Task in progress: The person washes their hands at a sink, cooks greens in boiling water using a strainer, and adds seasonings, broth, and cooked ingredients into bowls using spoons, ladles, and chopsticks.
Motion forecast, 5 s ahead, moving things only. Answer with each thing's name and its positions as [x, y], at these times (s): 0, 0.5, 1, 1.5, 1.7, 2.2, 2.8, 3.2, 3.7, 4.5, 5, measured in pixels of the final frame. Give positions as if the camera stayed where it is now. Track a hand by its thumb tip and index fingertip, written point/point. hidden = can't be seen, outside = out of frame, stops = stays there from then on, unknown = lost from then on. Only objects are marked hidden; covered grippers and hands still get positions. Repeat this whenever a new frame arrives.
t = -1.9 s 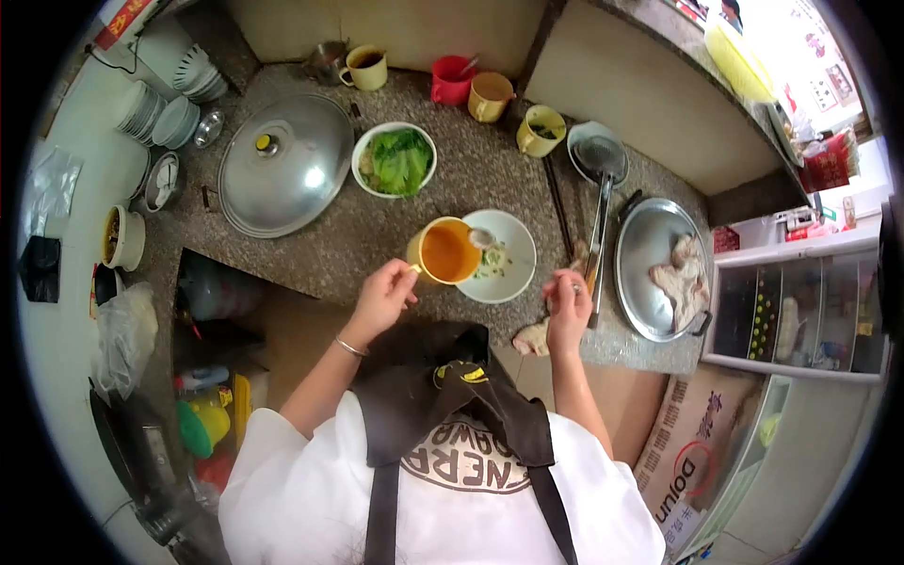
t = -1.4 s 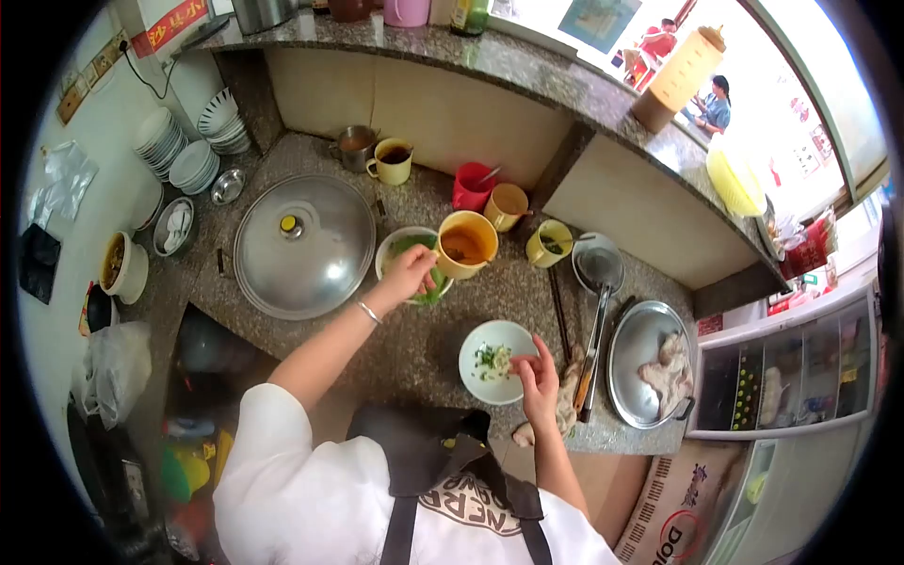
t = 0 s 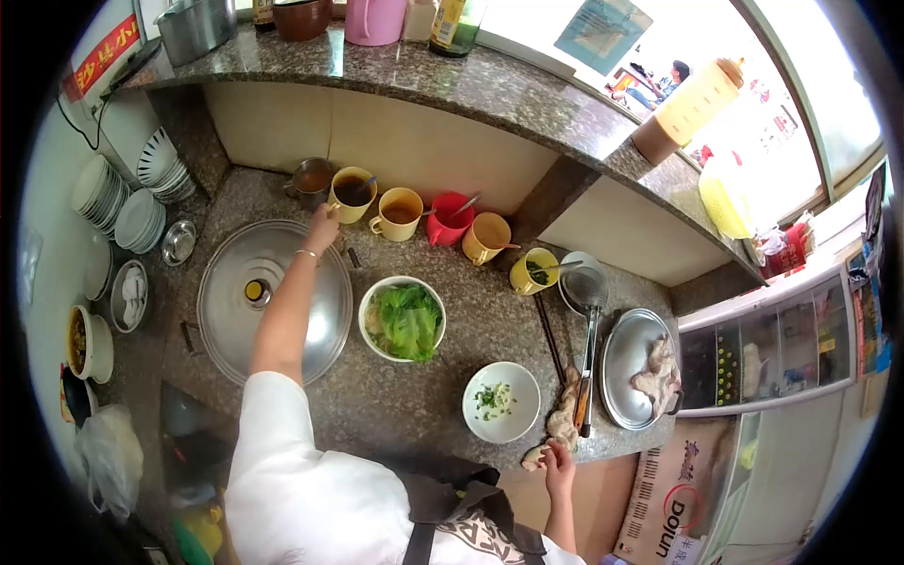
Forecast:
yellow mug of dark sauce: [352, 194] [314, 299] [474, 450] [516, 451] [507, 446] [450, 443] [442, 423] [343, 263] [353, 195] stops
small black spoon: [367, 184] [339, 299] [490, 444] [530, 442] [528, 431] [545, 421] [465, 428] [365, 264] hidden hidden hidden
left hand: [336, 211]/[333, 214] [286, 335]/[285, 337] [445, 476]/[439, 472] [496, 471]/[488, 468] [486, 468]/[479, 464] [427, 466]/[422, 465] [408, 444]/[405, 445] [312, 289]/[313, 296] [339, 209]/[341, 211] [273, 366]/[265, 353] [296, 479]/[295, 474]
right hand: [549, 451]/[549, 443] [530, 426]/[525, 416] [500, 440]/[508, 432] [554, 447]/[556, 446] [567, 442]/[564, 442] [572, 436]/[575, 437] [500, 441]/[505, 425] [507, 456]/[504, 454] [480, 504]/[474, 503] [586, 423]/[589, 415] [606, 411]/[610, 408]

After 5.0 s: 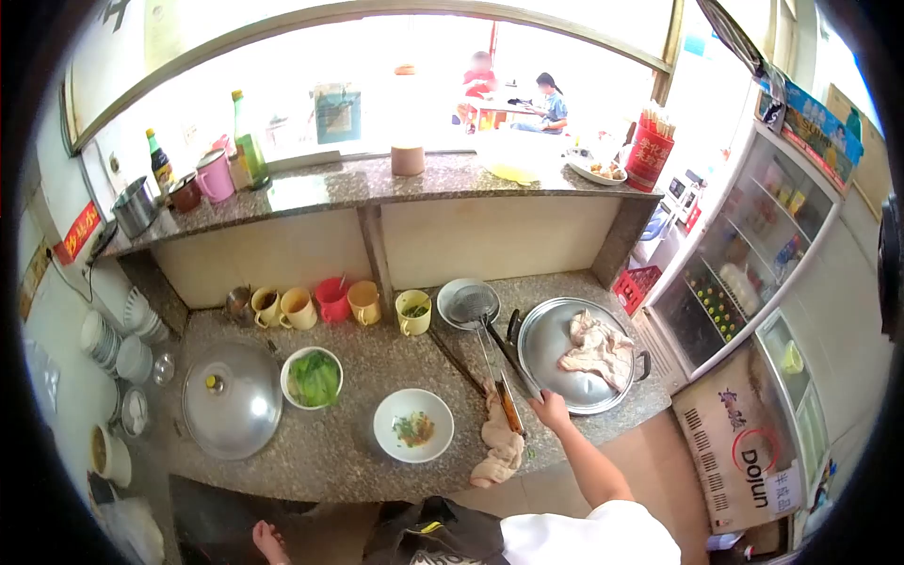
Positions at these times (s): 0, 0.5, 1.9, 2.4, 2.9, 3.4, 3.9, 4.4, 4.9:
long metal ladle: [506, 347] [550, 342] [252, 415] [245, 422] [255, 431] [244, 426] [257, 431] [359, 471] [398, 488]
large metal lid with yellow knob: [232, 400] [232, 400] [140, 437] [150, 486] [153, 492] [151, 484] [157, 457] [182, 429] [189, 423]
left hand: [263, 522]/[264, 520] [244, 496]/[246, 497] [109, 420]/[104, 411] [115, 469]/[109, 462] [119, 479]/[112, 472] [118, 469]/[112, 461] [125, 440]/[121, 432] [152, 411]/[149, 401] [160, 403]/[158, 393]
right hand: [529, 402]/[539, 398] [552, 415]/[561, 415] [272, 466]/[278, 457] [256, 441]/[258, 429] [254, 433]/[258, 434] [268, 439]/[270, 438] [301, 487]/[300, 475] [399, 561]/[407, 542] outside/[441, 555]

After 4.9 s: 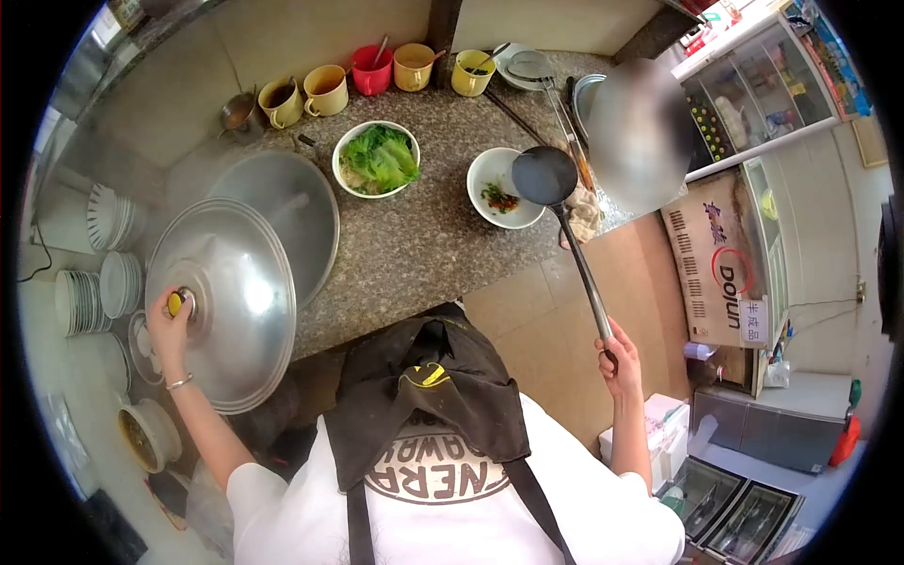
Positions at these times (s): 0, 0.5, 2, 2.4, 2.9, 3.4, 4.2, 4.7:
long metal ladle: [573, 247] [592, 239] [263, 303] [293, 264] [514, 211] [586, 226] [280, 269] [254, 294]
large metal lid with yellow knob: [220, 305] [219, 310] [223, 454] [205, 421] [220, 308] [227, 296] [213, 420] [230, 457]
left hand: [185, 302]/[174, 290] [183, 304]/[172, 293] [206, 466]/[192, 460] [186, 428]/[172, 420] [189, 309]/[179, 293] [196, 294]/[189, 276] [193, 431]/[179, 421] [216, 470]/[201, 464]
right hand: [611, 339]/[607, 319] [620, 337]/[622, 315] [324, 275]/[321, 265] [421, 254]/[406, 248] [594, 324]/[586, 298] [622, 348]/[631, 322] [372, 267]/[365, 249] [319, 266]/[316, 259]

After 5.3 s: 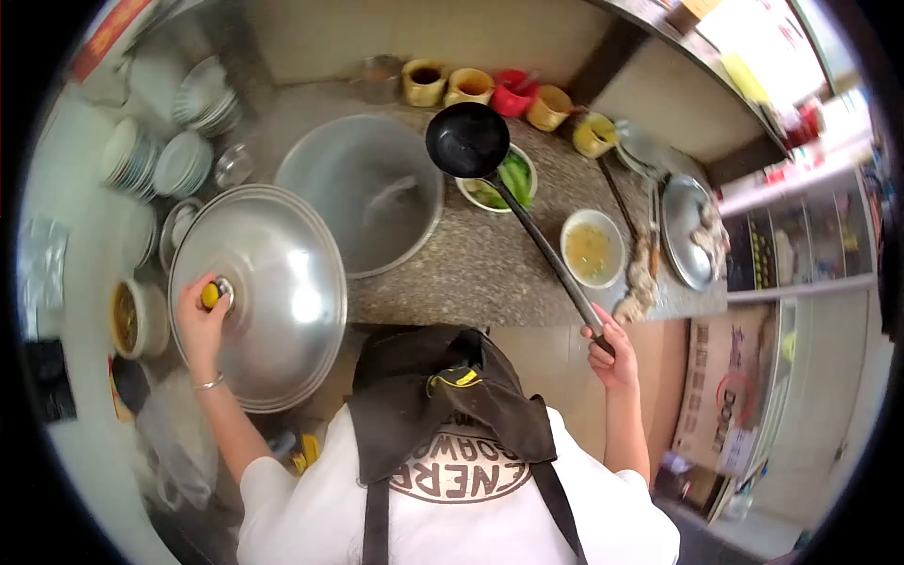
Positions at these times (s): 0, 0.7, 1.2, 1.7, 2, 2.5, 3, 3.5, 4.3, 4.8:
long metal ladle: [527, 222] [653, 307] [648, 299] [690, 239] [682, 190] [658, 197] stops
large metal lid with yellow knob: [258, 298] [298, 243] [284, 257] [271, 290] [274, 321] [308, 383] [304, 376] [260, 346] [247, 324] [245, 306]
left hand: [224, 298]/[216, 278] [268, 228]/[265, 207] [255, 242]/[249, 222] [239, 282]/[230, 264] [243, 329]/[229, 312] [282, 399]/[264, 385] [277, 395]/[258, 381] [233, 370]/[218, 354] [215, 338]/[204, 323] [215, 315]/[203, 296]
right hand: [608, 327]/[593, 305] [656, 408]/[663, 390] [668, 404]/[677, 385] [698, 320]/[701, 307] [688, 248]/[694, 236] [668, 269]/[676, 255] [556, 186]/[554, 176] [403, 189]/[407, 187] [391, 161]/[397, 165] [403, 126]/[404, 133]

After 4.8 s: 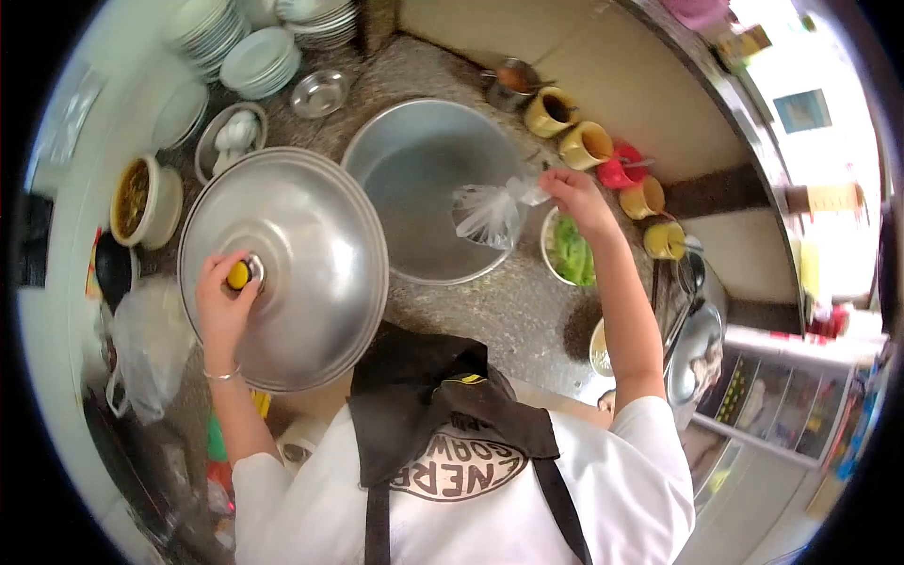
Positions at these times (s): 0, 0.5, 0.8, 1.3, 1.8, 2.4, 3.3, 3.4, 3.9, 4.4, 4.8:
large metal lid with yellow knob: [282, 268] [338, 244] [380, 226] [431, 184] [446, 195] stops
clear plastic bag: [492, 212] [651, 229] [641, 266] [641, 276] [640, 273] [640, 273] [649, 277] [644, 274] [640, 273] [651, 280] [647, 275]
small metal bowl of braised meat: [484, 218] [635, 227] [631, 265] stops
left hand: [253, 282]/[245, 255] [311, 247]/[313, 217] [374, 213]/[378, 186] [454, 171]/[463, 156] [460, 182]/[468, 164] [432, 250]/[423, 230] [656, 270]/[656, 269] [648, 258]/[647, 259] [643, 263]/[647, 260] [660, 262]/[655, 256] [662, 254]/[668, 248]
right hand: [544, 182]/[538, 185] [708, 226]/[701, 224] [675, 254]/[672, 255] [670, 298]/[666, 297] [629, 394]/[624, 391] [631, 381]/[627, 378] [664, 293]/[666, 291] [667, 295]/[667, 293] [665, 289]/[668, 285] [685, 289]/[692, 283] [666, 299]/[666, 296]

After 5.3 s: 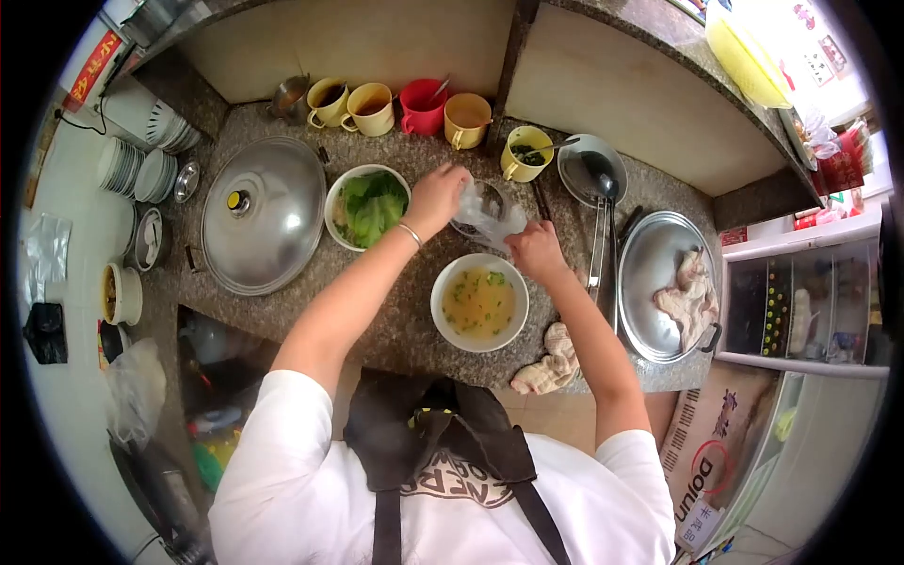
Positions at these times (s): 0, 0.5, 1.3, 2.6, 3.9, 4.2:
clear plastic bag: [487, 216] [485, 212] [482, 215] [444, 198] [411, 272] [394, 282]
left hand: [458, 189]/[464, 182] [436, 222]/[451, 223] [433, 230]/[451, 197] [415, 195]/[433, 189] [383, 297]/[387, 281] [364, 311]/[367, 293]
right hand: [517, 248]/[510, 241] [511, 238]/[515, 202] [500, 218]/[503, 222] [528, 212]/[529, 216] [512, 220]/[519, 223] [474, 219]/[479, 211]

